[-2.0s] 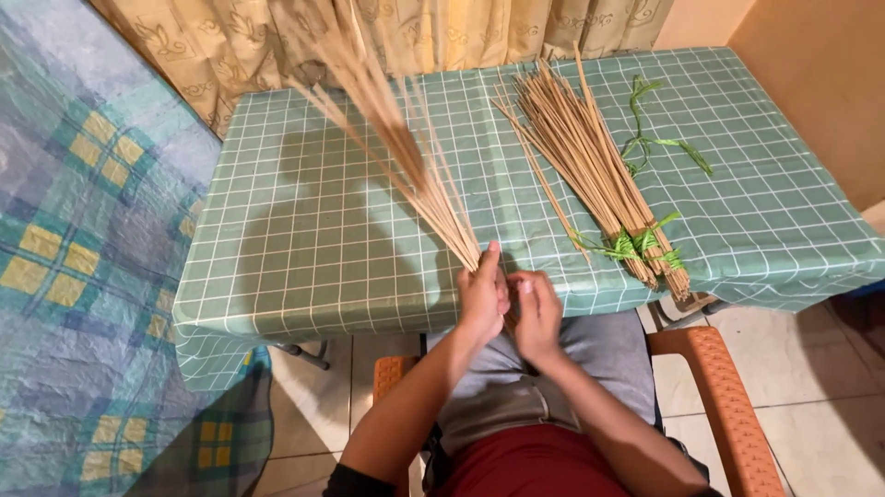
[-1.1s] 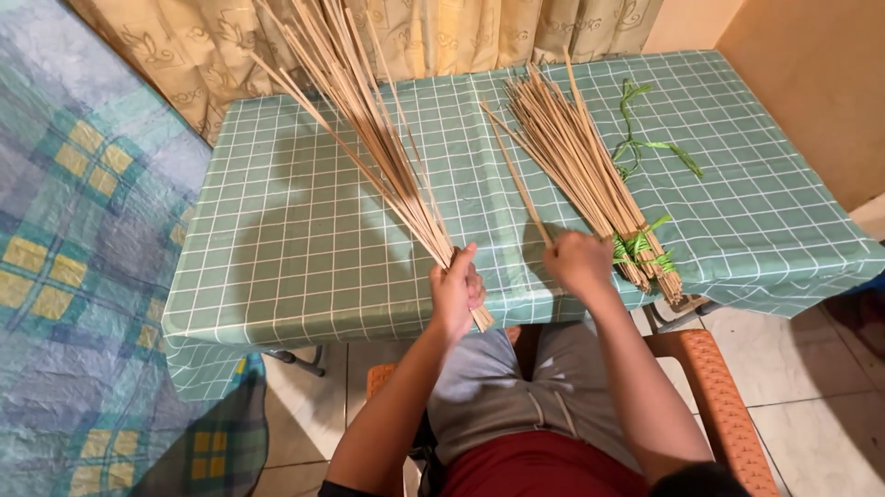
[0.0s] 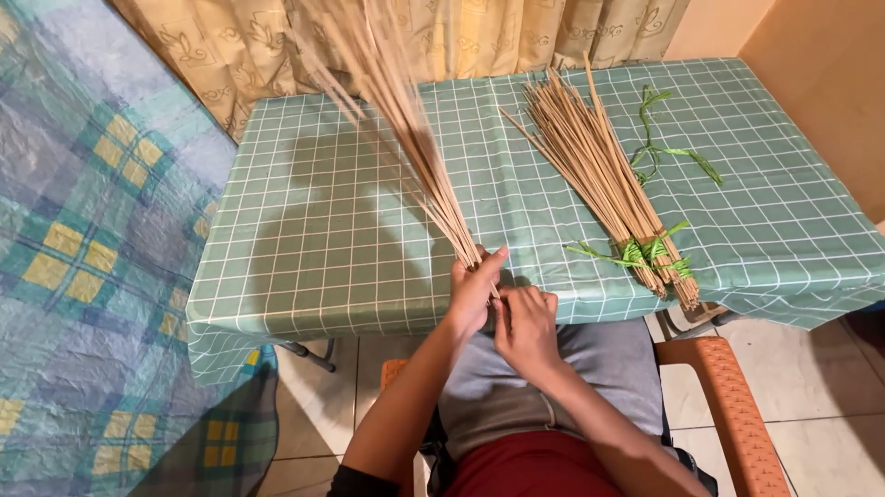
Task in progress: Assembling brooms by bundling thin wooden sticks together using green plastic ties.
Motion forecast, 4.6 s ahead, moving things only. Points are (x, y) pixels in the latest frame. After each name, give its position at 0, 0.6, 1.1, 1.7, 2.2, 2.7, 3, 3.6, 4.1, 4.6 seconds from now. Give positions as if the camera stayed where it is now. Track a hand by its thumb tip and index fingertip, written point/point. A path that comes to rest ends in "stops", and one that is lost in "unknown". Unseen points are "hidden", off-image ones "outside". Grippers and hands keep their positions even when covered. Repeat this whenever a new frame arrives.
bundle of thin wooden sticks: (422, 159) (387, 184) (422, 152) (425, 128) (418, 119) (404, 135) (399, 143) (366, 213) (384, 250) (304, 230)
green plastic tie: (655, 148) (655, 148) (655, 148) (655, 148) (655, 148) (647, 155) (692, 108) (604, 234) (568, 220) (520, 231)
left hand: (506, 249)/(490, 267) (456, 228)/(463, 260) (477, 236)/(492, 261) (484, 225)/(495, 256) (490, 240)/(482, 255) (476, 249)/(474, 254) (480, 258)/(466, 279) (497, 254)/(511, 276) (505, 229)/(531, 224) (447, 186)/(478, 195)
right hand: (497, 304)/(499, 306) (550, 296)/(534, 309) (495, 309)/(515, 281) (636, 188)/(626, 190) (684, 142)/(680, 154) (679, 134)/(672, 129) (743, 44)/(744, 32) (603, 244)/(605, 237) (540, 266)/(545, 267) (577, 269)/(570, 265)

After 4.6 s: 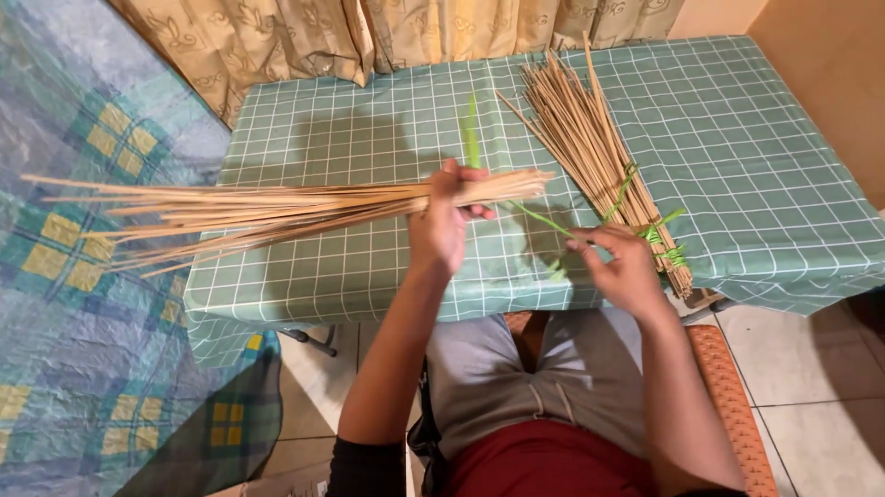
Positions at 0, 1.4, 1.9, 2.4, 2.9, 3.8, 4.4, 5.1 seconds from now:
bundle of thin wooden sticks: (311, 207) (299, 189) (334, 185) (306, 191) (346, 217) (368, 235) (301, 209) (282, 250)
green plastic tie: (523, 210) (514, 191) (528, 213) (540, 246) (545, 274) (525, 259) (490, 201) (498, 225)
left hand: (450, 164)/(480, 173) (479, 166)/(502, 172) (501, 187)/(520, 203) (518, 218)/(530, 237) (525, 257)/(529, 279) (494, 241)/(507, 263) (468, 185)/(478, 197) (487, 210)/(495, 221)
right hand: (577, 245)/(570, 242) (526, 297)/(498, 283) (525, 310)/(510, 299) (524, 314)/(508, 318) (603, 233)/(584, 227) (561, 246)/(552, 245) (556, 280)/(557, 270) (539, 315)/(528, 315)

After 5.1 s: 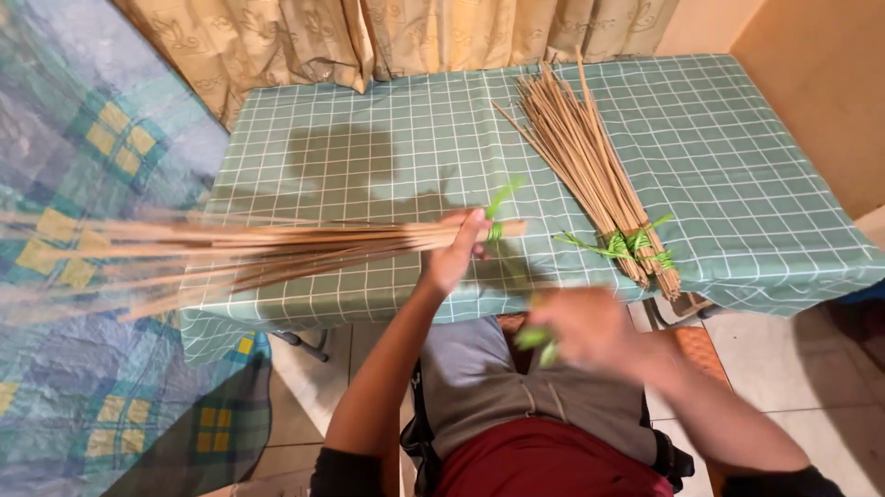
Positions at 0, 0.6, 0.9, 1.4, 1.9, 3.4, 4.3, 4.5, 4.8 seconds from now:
bundle of thin wooden sticks: (283, 246) (290, 213) (362, 216) (355, 195) (377, 237) (349, 249) (362, 253) (355, 262) (343, 294)
green plastic tie: (495, 229) (503, 234) (504, 292) (513, 244) (508, 238) (515, 250) (511, 243) (510, 254) (530, 252)
left hand: (486, 212)/(493, 224) (486, 211)/(498, 220) (493, 276)/(491, 292) (501, 216)/(509, 230) (479, 213)/(499, 230) (504, 235)/(513, 249) (507, 246)/(505, 237) (511, 254)/(513, 238) (524, 264)/(523, 250)
right hand: (536, 315)/(525, 315) (508, 384)/(490, 388) (603, 217)/(592, 216) (543, 311)/(535, 312) (510, 345)/(504, 345) (519, 246)/(521, 248) (519, 256)/(524, 249) (522, 254)/(519, 250) (523, 257)/(562, 239)

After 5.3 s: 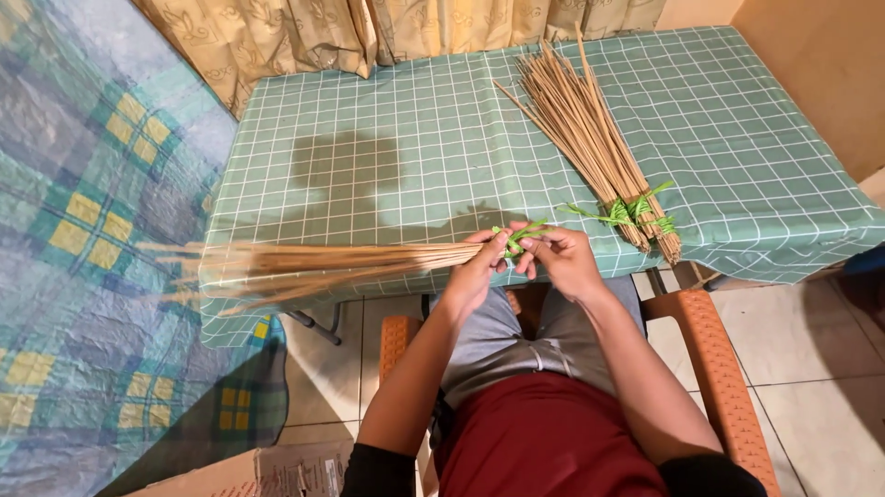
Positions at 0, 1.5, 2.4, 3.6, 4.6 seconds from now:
bundle of thin wooden sticks: (353, 260) (336, 261) (351, 230) (367, 235) (354, 219)
green plastic tie: (516, 240) (513, 239) (514, 255) (513, 248) (517, 259)
left hand: (507, 235)/(511, 235) (517, 235)/(512, 240) (514, 243)/(515, 246) (499, 236)/(505, 238) (506, 246)/(500, 250)
right hand: (522, 239)/(515, 232) (522, 238)/(520, 228) (525, 257)/(524, 252) (525, 251)/(528, 249) (554, 255)/(550, 253)

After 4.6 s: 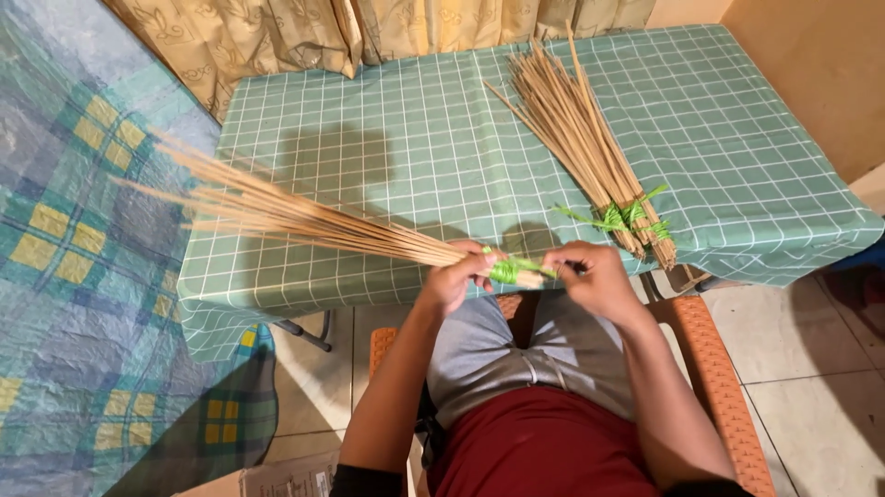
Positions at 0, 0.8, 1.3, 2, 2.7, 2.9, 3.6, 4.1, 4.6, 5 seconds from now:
bundle of thin wooden sticks: (339, 229) (399, 176) (550, 147) (545, 162) stops
bundle of thin wooden sticks: (597, 146) (597, 146) (597, 146) (601, 140) (616, 134) (626, 115) (385, 225) (381, 260) stops
green plastic tie: (509, 269) (517, 284) (590, 216) (590, 228) stops
green plastic tie: (635, 211) (635, 211) (635, 211) (643, 203) (643, 210) (647, 216) (514, 260) (526, 238) (510, 226) (532, 248)
left hand: (497, 256)/(491, 260) (518, 265)/(514, 240) (479, 239)/(486, 228) (466, 234)/(472, 252) (478, 241)/(482, 268) (479, 243)/(482, 269) (475, 226)/(482, 241) (486, 233)/(491, 232) (468, 228)/(471, 219) (486, 246)/(494, 241)
right hand: (547, 265)/(542, 263) (504, 294)/(499, 254) (572, 226)/(581, 202) (620, 220)/(643, 212) (628, 213)/(643, 220) (632, 219)/(644, 222) (510, 270)/(506, 252) (535, 247)/(535, 241) (537, 240)/(587, 208) (522, 248)/(571, 187)

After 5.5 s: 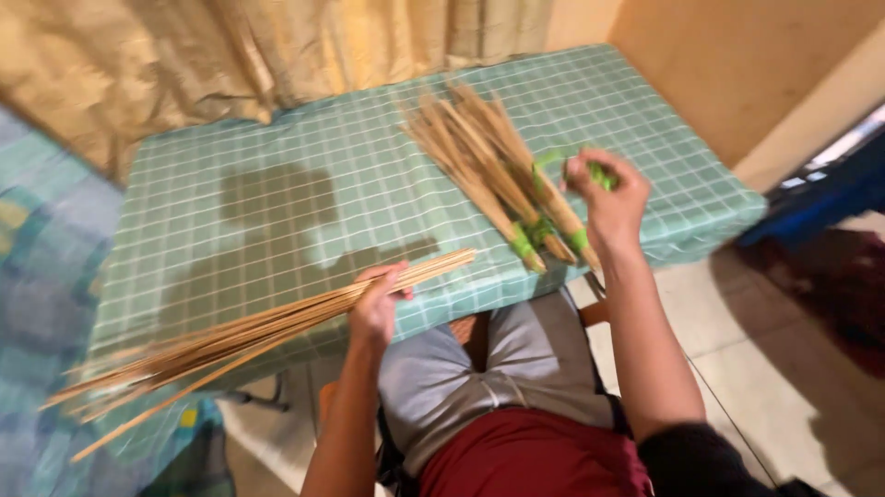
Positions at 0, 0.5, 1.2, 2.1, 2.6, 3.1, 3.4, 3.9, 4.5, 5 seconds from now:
bundle of thin wooden sticks: (470, 186) (470, 186) (470, 186) (470, 186) (470, 186) (477, 148) (315, 240) (308, 316) (296, 318) (291, 325)
bundle of thin wooden sticks: (270, 326) (298, 310) (261, 265) (400, 196) stops
green plastic tie: (521, 243) (521, 243) (521, 243) (521, 243) (521, 243) (529, 234) (466, 281) (448, 264) (455, 263) (457, 259)
green plastic tie: (588, 171) (551, 138) stops
left hand: (393, 274)/(399, 269) (401, 275)/(406, 272) (391, 258)/(410, 274) (396, 259)/(390, 247) (400, 262)/(399, 255) (407, 264)/(406, 261) (412, 267)/(424, 239) (423, 264)/(423, 262) stops
right hand: (567, 162)/(583, 149) (562, 166)/(584, 141) (418, 307)/(410, 269) (424, 261)/(432, 223) (510, 239)/(528, 226) (514, 239)/(533, 224) (454, 287)/(463, 274) (466, 262)/(464, 266) (474, 270)/(465, 268) (504, 239)/(504, 240)

